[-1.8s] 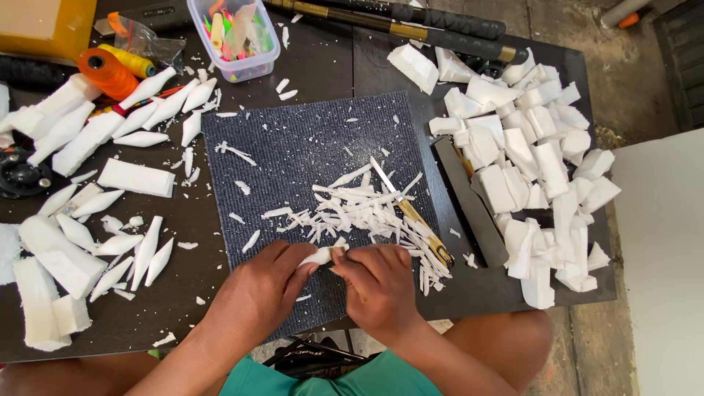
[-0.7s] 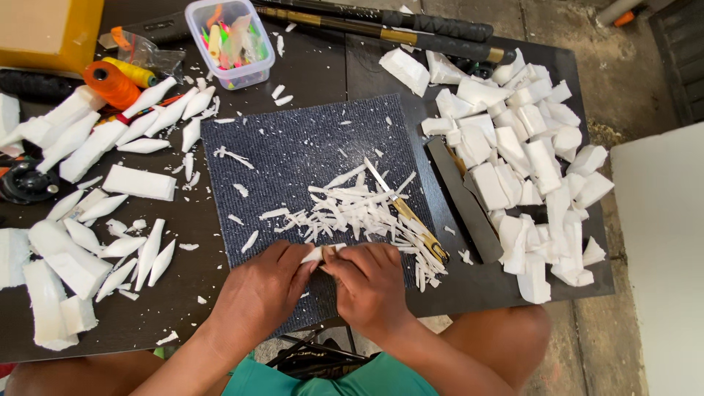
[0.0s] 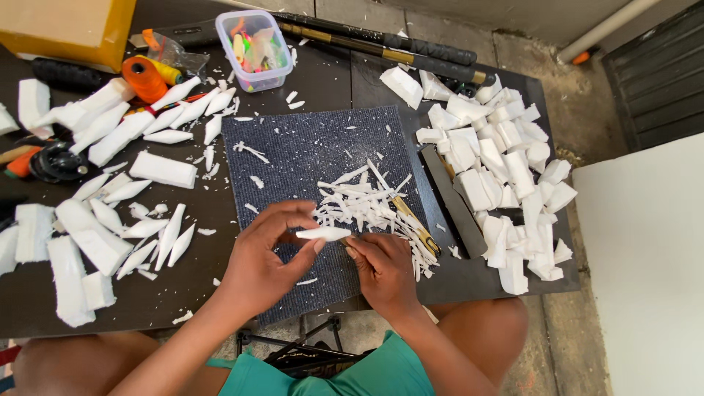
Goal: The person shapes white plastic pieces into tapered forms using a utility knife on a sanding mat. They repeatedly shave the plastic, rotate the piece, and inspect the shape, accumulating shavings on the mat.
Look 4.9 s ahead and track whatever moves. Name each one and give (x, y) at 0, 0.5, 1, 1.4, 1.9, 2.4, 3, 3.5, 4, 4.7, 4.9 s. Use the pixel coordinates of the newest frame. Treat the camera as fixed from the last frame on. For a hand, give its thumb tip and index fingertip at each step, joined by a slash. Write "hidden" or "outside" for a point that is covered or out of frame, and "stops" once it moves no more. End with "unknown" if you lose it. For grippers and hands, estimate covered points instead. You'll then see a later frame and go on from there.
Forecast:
tapered white foam piece: (323, 233) (317, 234) (331, 254) (334, 251) (333, 251) (333, 252) (330, 259) (330, 259) (332, 257) (321, 263) (327, 261)
small gray sandpaper scrap: (350, 244) (358, 246) (356, 249) (349, 246) (340, 252) (346, 244) (339, 251) (339, 248) (343, 246) (324, 249) (326, 249)
left hand: (316, 242)/(314, 225) (311, 250)/(316, 209) (320, 265)/(328, 251) (326, 267)/(324, 261) (328, 265)/(321, 260) (326, 267)/(322, 263) (328, 269)/(324, 260) (327, 268)/(322, 236) stops
right hand: (353, 249)/(347, 236) (362, 243)/(358, 238) (353, 252)/(360, 247) (352, 251)/(347, 243) (343, 264)/(338, 253) (355, 251)/(346, 247) (358, 260)/(339, 255) (359, 254)/(337, 252) (364, 248)/(343, 249) (341, 258)/(326, 262) (348, 255)/(330, 257)

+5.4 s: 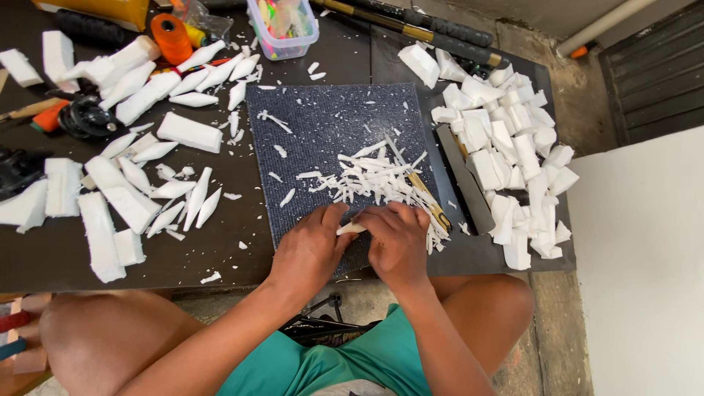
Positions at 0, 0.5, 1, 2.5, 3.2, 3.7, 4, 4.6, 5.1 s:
left hand: (349, 238)/(343, 209) (349, 237)/(342, 209) (350, 237)/(342, 212) (347, 234)/(343, 229) (345, 232)/(341, 229) (349, 234)/(345, 228) (349, 234)/(347, 226) (351, 233)/(345, 222) (348, 237)/(347, 220)
right hand: (379, 225)/(356, 222) (389, 227)/(364, 220) (389, 229)/(362, 222) (379, 221)/(357, 219) (367, 226)/(349, 228) (389, 218)/(374, 212) (383, 228)/(363, 224) stops

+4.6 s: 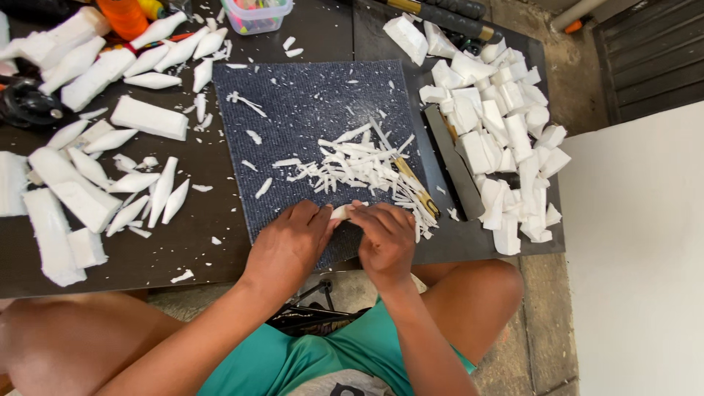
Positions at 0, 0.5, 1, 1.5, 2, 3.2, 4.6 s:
tapered white foam piece: (342, 212) (340, 213) (340, 212) (342, 211) (341, 211) (347, 209) (356, 207)

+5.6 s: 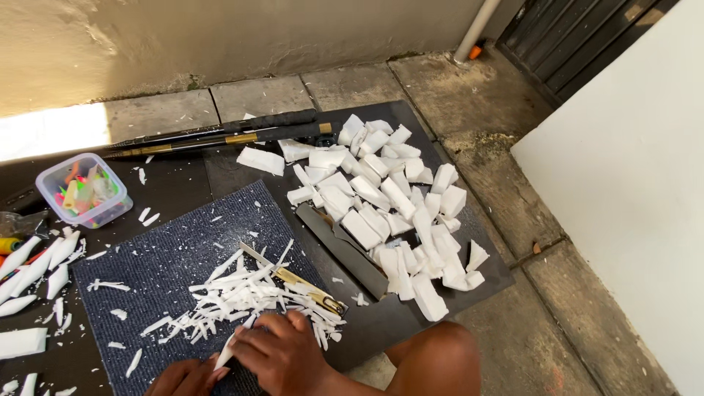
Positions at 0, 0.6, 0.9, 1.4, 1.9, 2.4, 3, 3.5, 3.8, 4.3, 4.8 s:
left hand: (218, 361)/(214, 357) (229, 372)/(225, 359) (226, 371)/(221, 360) (228, 370)/(221, 361) (223, 377)/(218, 368) (220, 378)/(211, 372) (211, 376)/(215, 373) (212, 376)/(214, 371) stops
right hand: (240, 349)/(230, 344) (231, 362)/(223, 356) (230, 363)/(221, 357) (253, 340)/(237, 337) (253, 355)/(219, 355) (248, 350)/(225, 351) (254, 336)/(241, 344) (263, 327)/(244, 336) (258, 330)/(240, 337) (257, 331)/(235, 342) (244, 346)/(227, 360)

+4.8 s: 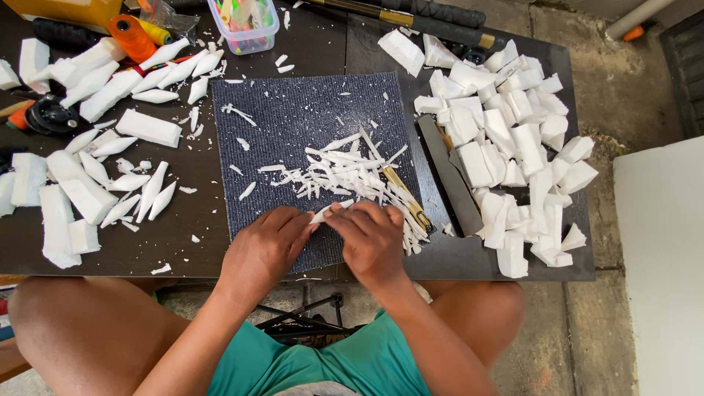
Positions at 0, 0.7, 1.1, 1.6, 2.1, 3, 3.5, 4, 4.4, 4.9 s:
right hand: (341, 215)/(326, 219) (353, 207)/(339, 208) (351, 207)/(336, 205) (347, 212)/(332, 214) (356, 205)/(339, 207) (360, 207)/(340, 207) (359, 208)/(339, 208) (341, 219)/(322, 220) (350, 206)/(337, 210) (336, 218)/(323, 223)

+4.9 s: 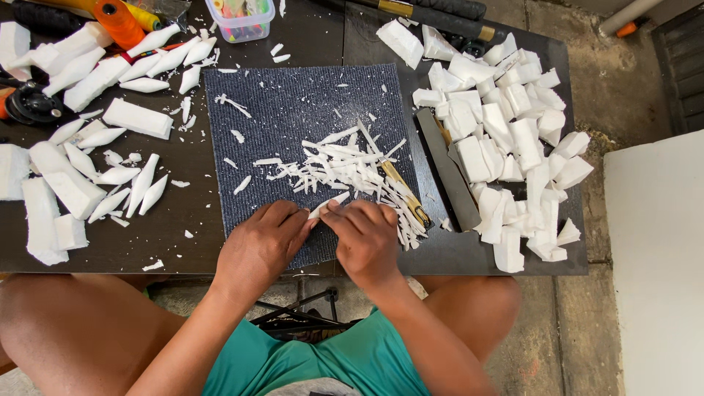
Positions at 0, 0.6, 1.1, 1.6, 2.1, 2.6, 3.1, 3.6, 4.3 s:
tapered white foam piece: (328, 206) (327, 205) (333, 203) (337, 216) (309, 235) (317, 233) (326, 227) (327, 231) (320, 234)
small gray sandpaper scrap: hidden hidden hidden (401, 194) (371, 206) (359, 219) (351, 232) hidden hidden
left hand: (308, 223)/(307, 218) (309, 222)/(308, 215) (338, 226)/(321, 201) (329, 222)/(338, 201) (290, 234)/(290, 222) (287, 232)/(294, 220) (297, 238)/(297, 223) (301, 246)/(298, 235) (309, 252)/(312, 223)
right hand: (334, 213)/(320, 218) (341, 214)/(323, 214) (394, 199)/(391, 191) (406, 204)/(402, 186) (376, 217)/(373, 198) (364, 226)/(360, 208) (352, 243)/(347, 216) (351, 240)/(345, 217) (349, 237)/(341, 221)

